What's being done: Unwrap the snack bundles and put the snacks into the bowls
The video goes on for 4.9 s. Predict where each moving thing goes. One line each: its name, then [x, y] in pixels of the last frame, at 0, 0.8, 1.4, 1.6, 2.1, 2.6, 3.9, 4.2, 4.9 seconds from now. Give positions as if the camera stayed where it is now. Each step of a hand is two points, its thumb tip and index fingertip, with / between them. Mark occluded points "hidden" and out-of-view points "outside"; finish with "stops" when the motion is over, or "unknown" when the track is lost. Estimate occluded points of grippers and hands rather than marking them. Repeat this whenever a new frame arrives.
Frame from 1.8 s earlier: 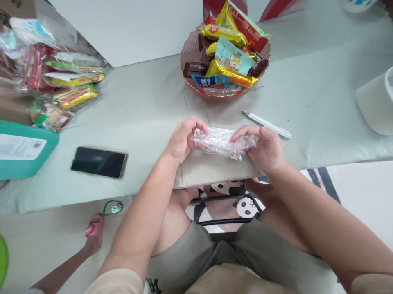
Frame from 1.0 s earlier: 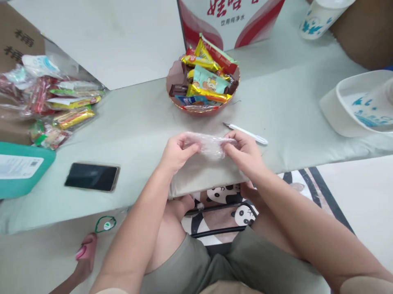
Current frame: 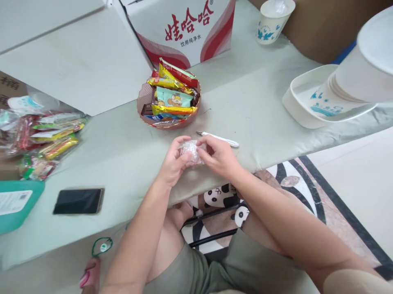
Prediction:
folded clear plastic wrap: [192, 152] outside outside outside outside outside outside [374, 66] hidden
stack of white plastic bowls: [367, 62] [367, 62] outside outside outside outside outside [343, 76] [343, 76]
paper bowl with blue leaf print: hidden hidden hidden outside [381, 75] [376, 72] [300, 33] [254, 76] [220, 76]
left hand: [194, 150]/[190, 140] [338, 94]/[365, 43] outside outside [322, 94]/[351, 85] [330, 78]/[339, 84] [296, 57]/[302, 57] [256, 90]/[258, 90] [195, 161]/[201, 159]
right hand: [197, 150]/[196, 148] outside outside outside outside outside outside [360, 80]/[331, 84] [241, 102]/[235, 97]

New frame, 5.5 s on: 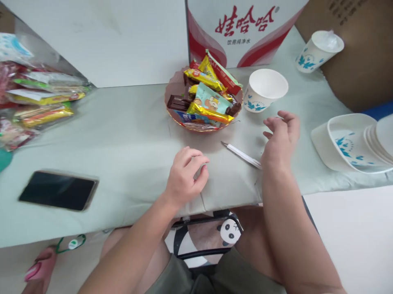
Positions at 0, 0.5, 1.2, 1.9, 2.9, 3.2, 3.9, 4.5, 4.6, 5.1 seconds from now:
bundle of green and red snack bars: [49, 81] [49, 81] [51, 86] [100, 129] [196, 164] [195, 162] [182, 165] [185, 159] [181, 156] [167, 154]
white utility knife: [243, 155] [243, 155] [243, 155] [243, 155] [243, 155] [243, 155] [231, 155] [203, 193] [199, 196] [191, 200]
left hand: [202, 165]/[209, 165] [113, 143]/[120, 137] [61, 152]/[52, 152] [60, 151]/[43, 154] [174, 149]/[178, 142] unknown
right hand: [274, 120]/[277, 114] [197, 169]/[196, 179] [62, 104]/[36, 81] [109, 142]/[89, 132] [193, 186]/[214, 169] [187, 186]/[208, 172] [221, 163]/[227, 165] [192, 181]/[197, 192] [188, 186]/[194, 196] [183, 193]/[188, 206]

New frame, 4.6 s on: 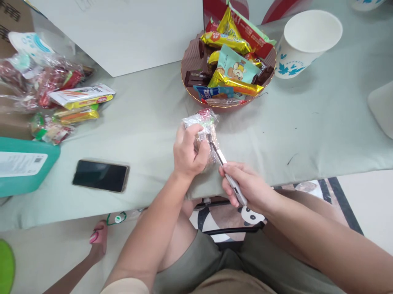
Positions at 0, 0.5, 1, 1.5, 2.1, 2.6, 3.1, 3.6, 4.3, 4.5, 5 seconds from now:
bundle of green and red snack bars: [203, 136] [188, 134] [207, 138] [207, 140] [213, 177] [226, 150] [224, 152] [231, 156] [212, 149] [211, 145] [214, 154]
clear plastic wrap sheet: hidden hidden hidden [213, 166] [189, 205] [225, 178] [221, 156] [228, 158] [252, 165] [242, 159] [221, 191]
white utility knife: [228, 174] [220, 179] [264, 147] stops
left hand: [203, 142]/[204, 131] [182, 127]/[172, 121] [204, 143]/[193, 129] [202, 131]/[187, 116] [218, 178]/[217, 136] [223, 150]/[220, 132] [226, 151]/[204, 134] [233, 157]/[209, 132] [204, 136]/[207, 133] [209, 134]/[204, 130] [208, 133]/[212, 137]
right hand: [217, 164]/[222, 175] [210, 172]/[216, 186] [231, 155]/[232, 141] [228, 167]/[225, 171] [237, 155]/[240, 143] [243, 145]/[245, 137] [234, 152]/[217, 139] [232, 154]/[239, 157] [284, 117]/[282, 131] [312, 122]/[322, 122] [227, 158]/[223, 148]

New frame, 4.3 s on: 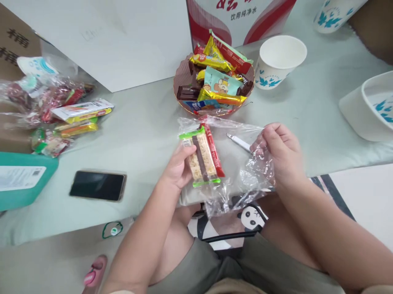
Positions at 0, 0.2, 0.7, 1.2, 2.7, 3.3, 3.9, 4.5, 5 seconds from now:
bundle of green and red snack bars: [203, 155] [202, 151] [206, 159] [201, 164] [225, 145] [209, 113] [196, 84] [206, 84] [206, 84]
clear plastic wrap sheet: [239, 167] [230, 162] [214, 194] [208, 195] [183, 149] [183, 157] [182, 160] [172, 193] [210, 155]
left hand: [194, 143]/[199, 140] [199, 141]/[196, 137] [199, 141]/[204, 144] [183, 143]/[181, 163] [148, 141]/[154, 151] [145, 144]/[144, 155] [146, 146]/[145, 155] [167, 161]/[166, 168] [167, 140]/[185, 138]
right hand: [261, 124]/[264, 136] [286, 127]/[293, 127] [219, 163]/[214, 153] [212, 165]/[210, 156] [220, 154]/[220, 133] unknown

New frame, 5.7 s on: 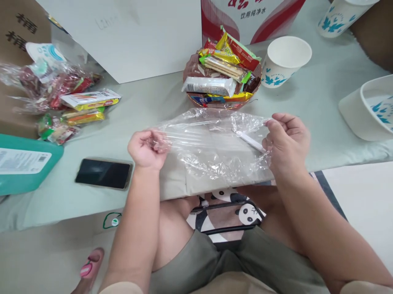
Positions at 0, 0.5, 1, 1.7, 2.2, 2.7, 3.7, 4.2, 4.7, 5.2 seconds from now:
clear plastic wrap sheet: [218, 147] [217, 169] [209, 134] [211, 129] [204, 147] [198, 144] [219, 143] [215, 146] [213, 148] [247, 146]
left hand: [151, 125]/[156, 141] [186, 146]/[185, 133] [180, 118]/[179, 127] [178, 123]/[177, 126] [145, 115]/[150, 121] [141, 117]/[144, 121] [180, 145]/[175, 147] [179, 122]/[172, 131] [170, 121]/[164, 128] [180, 132]/[187, 125]
right hand: [267, 119]/[271, 118] [235, 150]/[235, 141] [271, 113]/[242, 118] [225, 140]/[222, 138] [249, 131]/[248, 125] [236, 154]/[236, 124] [267, 142]/[270, 143] [248, 149]/[255, 140] [242, 158]/[244, 145] [262, 143]/[262, 135]

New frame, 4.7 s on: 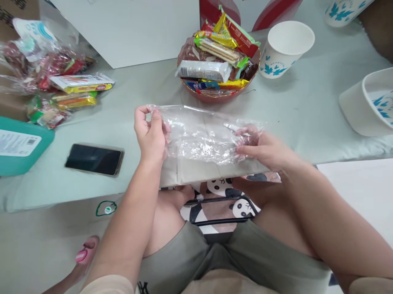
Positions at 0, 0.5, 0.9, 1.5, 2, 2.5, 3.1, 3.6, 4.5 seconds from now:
clear plastic wrap sheet: [204, 136] [239, 136] [243, 137] [228, 126] [226, 138] [242, 139] [231, 137] [225, 126] [224, 135]
left hand: [160, 105]/[154, 114] [167, 114]/[178, 111] [220, 132]/[211, 131] [212, 125]/[206, 127] [210, 133]/[212, 145] [214, 159]/[215, 153] [219, 132]/[206, 107] [219, 134]/[212, 128] [222, 133]/[209, 120]
right hand: [233, 148]/[237, 135] [254, 132]/[254, 124] [280, 112]/[262, 113] [230, 136]/[227, 127] [242, 135]/[246, 112] [262, 148]/[258, 134] [245, 132]/[250, 125] [232, 131]/[235, 127] [235, 136]/[238, 142]

